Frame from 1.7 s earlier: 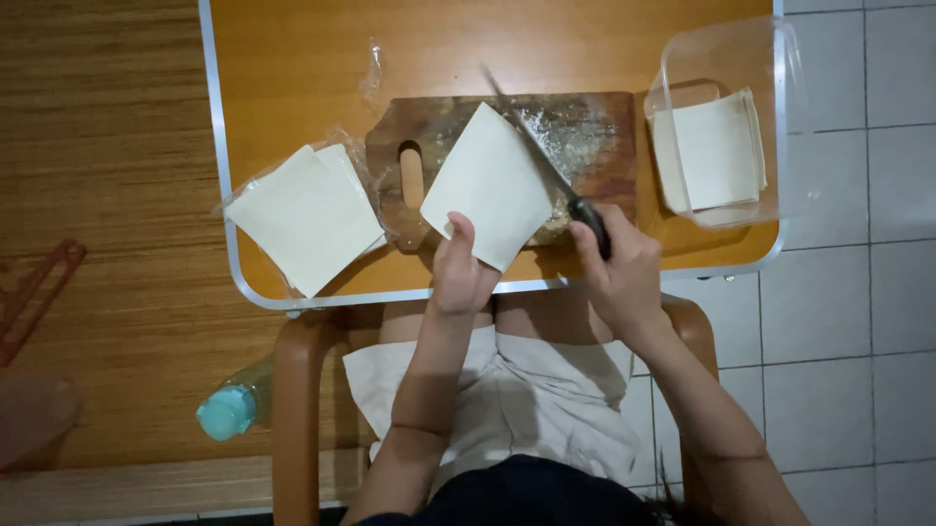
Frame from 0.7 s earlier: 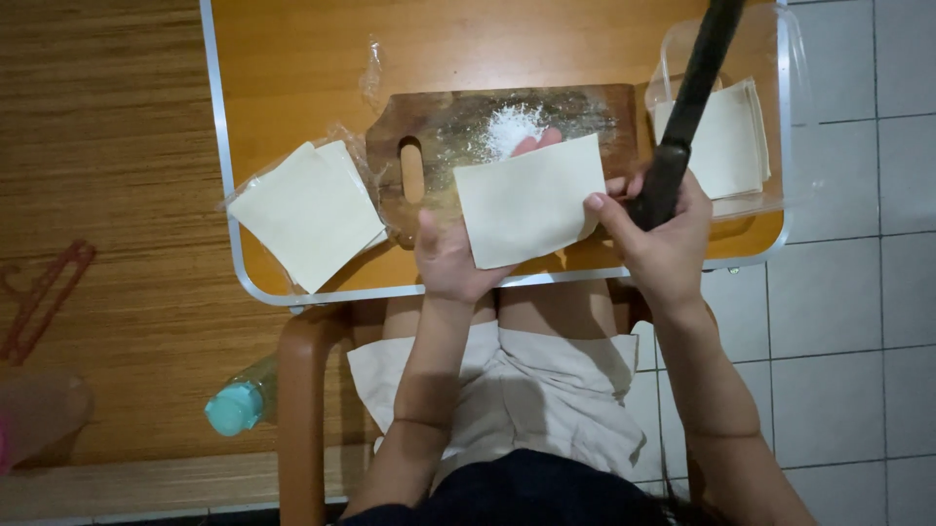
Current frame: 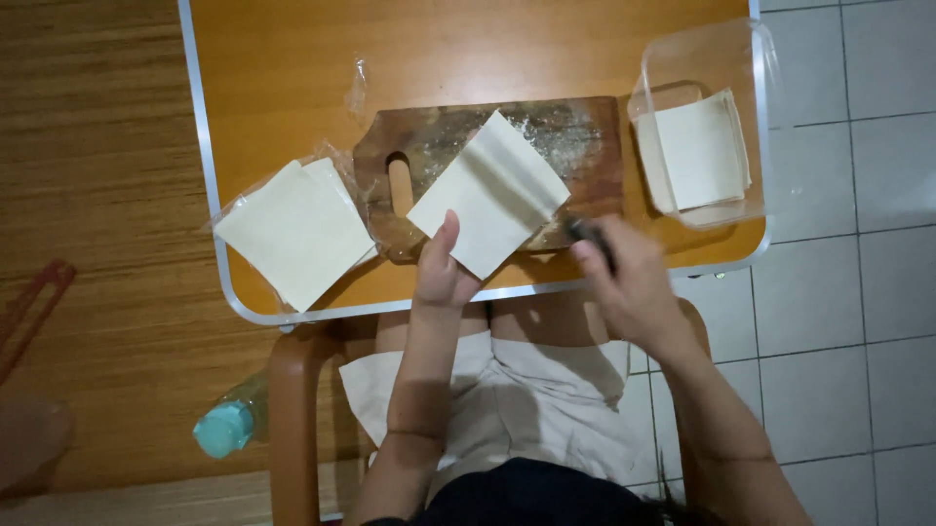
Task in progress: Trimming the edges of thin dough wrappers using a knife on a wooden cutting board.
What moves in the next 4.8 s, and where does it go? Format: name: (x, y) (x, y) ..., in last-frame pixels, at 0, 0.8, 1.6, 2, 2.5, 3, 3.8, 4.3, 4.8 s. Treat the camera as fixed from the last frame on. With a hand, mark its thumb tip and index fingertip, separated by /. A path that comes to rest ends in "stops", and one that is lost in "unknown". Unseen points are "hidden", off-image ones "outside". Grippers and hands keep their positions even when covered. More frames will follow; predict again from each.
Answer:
black-handled kitchen knife: (538, 202) (527, 190) (520, 211) (508, 215) (550, 158) (531, 194) (514, 207) (522, 173) (510, 194)
left hand: (451, 205)/(486, 179) (463, 215)/(496, 186) (468, 224)/(497, 202) (471, 220)/(499, 198) (458, 198)/(506, 177) (469, 213)/(500, 193) stops
right hand: (579, 243)/(579, 231) (556, 233)/(562, 230) (537, 249)/(548, 248) (532, 258)/(541, 256) (576, 213)/(581, 226) (552, 228)/(559, 239) (531, 243)/(543, 250) (552, 222)/(563, 232) (534, 235)/(547, 244)

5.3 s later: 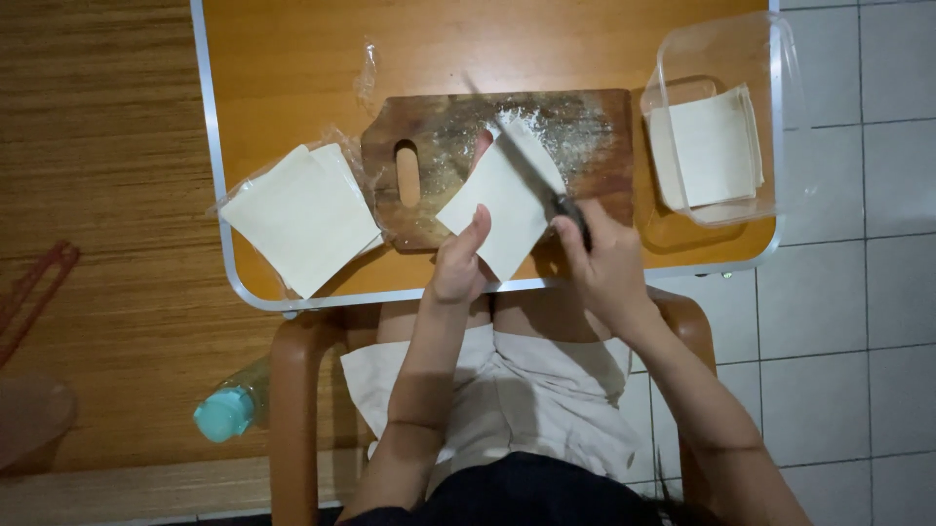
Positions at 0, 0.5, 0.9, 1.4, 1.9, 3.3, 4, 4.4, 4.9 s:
black-handled kitchen knife: (534, 168) (570, 136) (635, 116) (655, 115) (585, 177) (509, 197) (503, 210) (502, 206) (525, 191)
thin bunch of square dough wrappers: (502, 197) (497, 199) (524, 196) (541, 217) (514, 199) (478, 191) (475, 192) (470, 194) (488, 192)
left hand: (478, 197)/(514, 170) (461, 201)/(473, 130) (503, 224)/(495, 134) (500, 248)/(531, 209) (469, 170)/(527, 154) (434, 178)/(482, 149) (435, 185)/(484, 152) (427, 173)/(483, 140) (456, 190)/(504, 167)
right hand: (556, 219)/(562, 231) (593, 199)/(582, 222) (559, 226)/(593, 219) (579, 219)/(617, 214) (615, 214)/(595, 235) (532, 245)/(545, 247) (530, 255)/(539, 248) (533, 251)/(546, 243) (549, 239)/(558, 239)

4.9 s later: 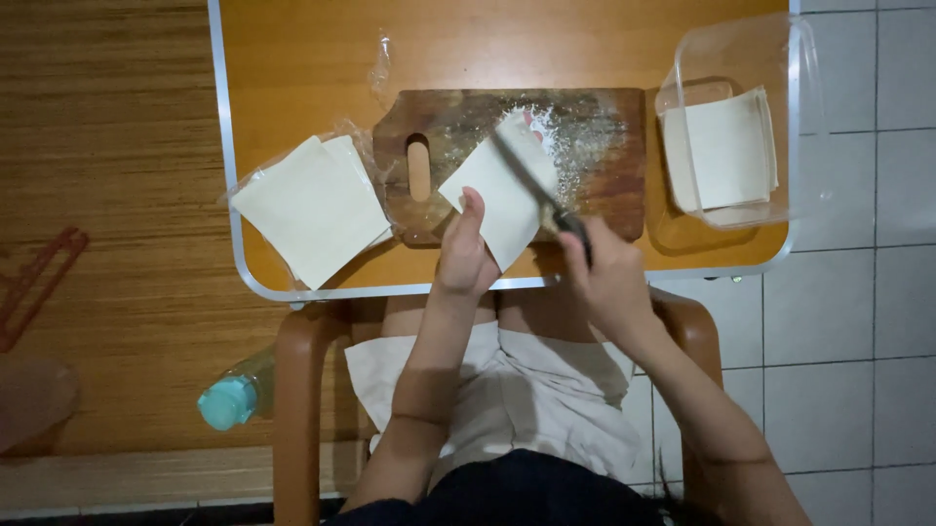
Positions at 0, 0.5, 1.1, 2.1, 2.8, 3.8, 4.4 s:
black-handled kitchen knife: (537, 188) (537, 167) (538, 168) (574, 137) (701, 111) (515, 212) (537, 170)
thin bunch of square dough wrappers: (500, 188) (503, 189) (502, 188) (504, 187) (552, 226) (503, 189) (509, 185)
left hand: (468, 185)/(517, 164) (464, 181)/(519, 162) (464, 184)/(520, 164) (451, 160)/(528, 137) (505, 207)/(562, 192) (426, 170)/(502, 128) (432, 183)/(501, 151)
right hand: (560, 238)/(568, 238) (565, 219)/(576, 223) (563, 215)/(576, 225) (581, 203)/(583, 215) (600, 203)/(640, 205) (541, 250)/(553, 254) (571, 219)/(576, 226)

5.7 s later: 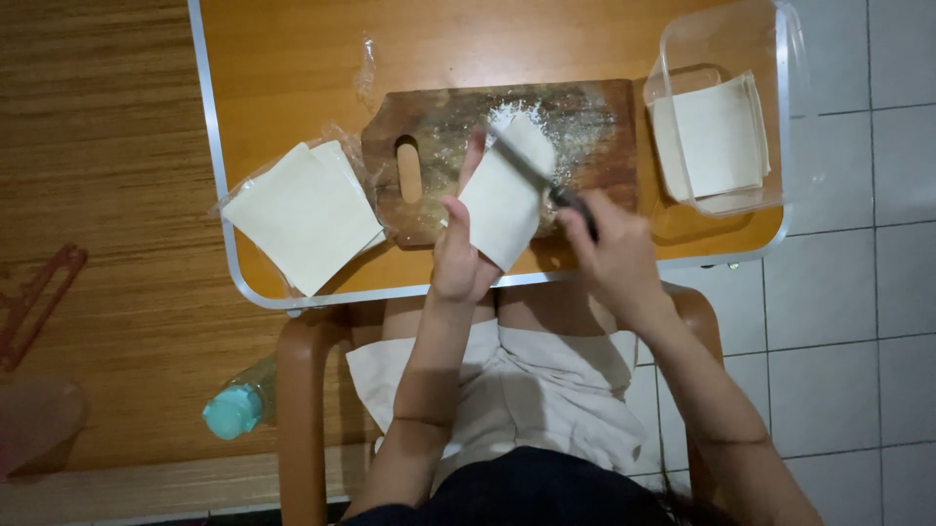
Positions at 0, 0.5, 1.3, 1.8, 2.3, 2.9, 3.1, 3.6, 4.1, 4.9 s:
black-handled kitchen knife: (537, 174) (556, 137) (618, 111) (625, 114) (598, 117) (480, 224) (495, 203) (509, 186) (509, 185) (501, 196)
thin bunch of square dough wrappers: (506, 190) (511, 198) (509, 189) (513, 187) (511, 187) (482, 170) (475, 175) (481, 181) stops
left hand: (441, 192)/(478, 129) (435, 196)/(485, 129) (439, 186)/(495, 146) (462, 179)/(519, 141) (457, 167)/(505, 130) (403, 172)/(448, 119) (400, 181)/(451, 133) (411, 189)/(461, 148) stops
right hand: (558, 213)/(568, 220) (580, 191)/(583, 197) (553, 218)/(586, 217) (555, 216)/(589, 218) (555, 216)/(582, 219) (532, 256)/(534, 270) (539, 240)/(546, 246) (554, 231)/(563, 226) (538, 236)/(553, 229) (533, 246)/(543, 233)

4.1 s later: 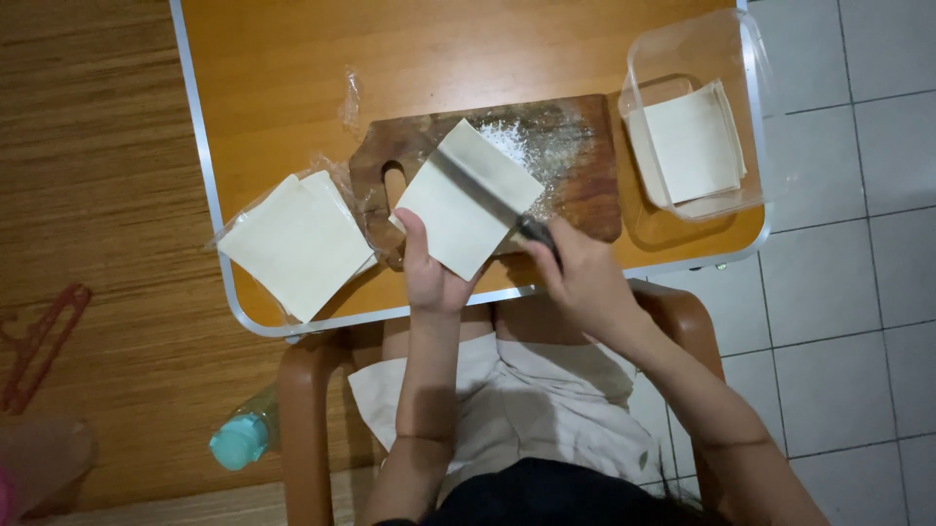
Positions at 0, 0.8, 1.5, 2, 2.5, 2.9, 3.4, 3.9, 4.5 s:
black-handled kitchen knife: (493, 200) (486, 211) (488, 192) (469, 217) (496, 185) (501, 188) (500, 183) (508, 201) (487, 216)
left hand: (400, 208)/(447, 167) (395, 212)/(447, 169) (392, 212)/(438, 167) (406, 209)/(450, 168) (406, 212)/(453, 171) (411, 210)/(458, 170) (408, 213)/(455, 170) (383, 209)/(430, 150) (394, 220)/(442, 167)
right hand: (524, 248)/(538, 240) (519, 257)/(529, 245) (523, 240)/(538, 234) (505, 263)/(522, 247) (528, 238)/(542, 235) (523, 241)/(541, 244) (532, 233)/(545, 237) (552, 241)/(549, 251) (518, 255)/(539, 263)

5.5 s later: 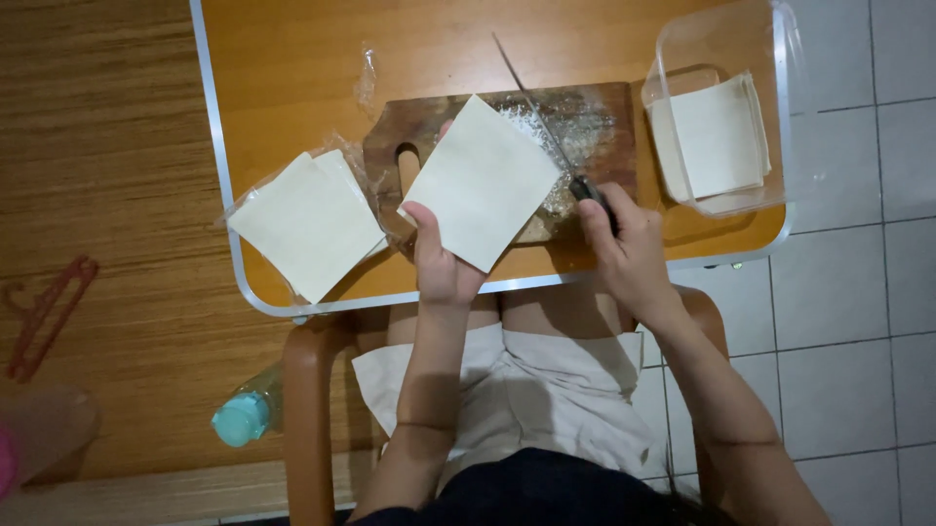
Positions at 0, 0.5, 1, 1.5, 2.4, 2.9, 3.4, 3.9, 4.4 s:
black-handled kitchen knife: (550, 134) (497, 219) (523, 179) (500, 201) (660, 99) (641, 102) (507, 224) (507, 198) (500, 220)
thin bunch of square dough wrappers: (480, 183) (487, 184) (492, 187) (490, 188) (518, 186) (526, 213) (490, 183) (476, 187) (489, 195)
left hand: (395, 189)/(459, 136) (412, 193)/(466, 141) (419, 207)/(472, 163) (428, 200)/(481, 163) (404, 202)/(471, 134) (498, 222)/(533, 213) (432, 184)/(496, 144) (421, 185)/(477, 141) (443, 202)/(490, 171)
right hand: (586, 201)/(577, 216) (532, 254)/(539, 242) (564, 227)/(568, 231) (537, 239)/(550, 236) (569, 183)/(610, 187) (577, 188)/(612, 197) (545, 246)/(545, 244) (534, 232)/(540, 222) (526, 255)/(530, 244)

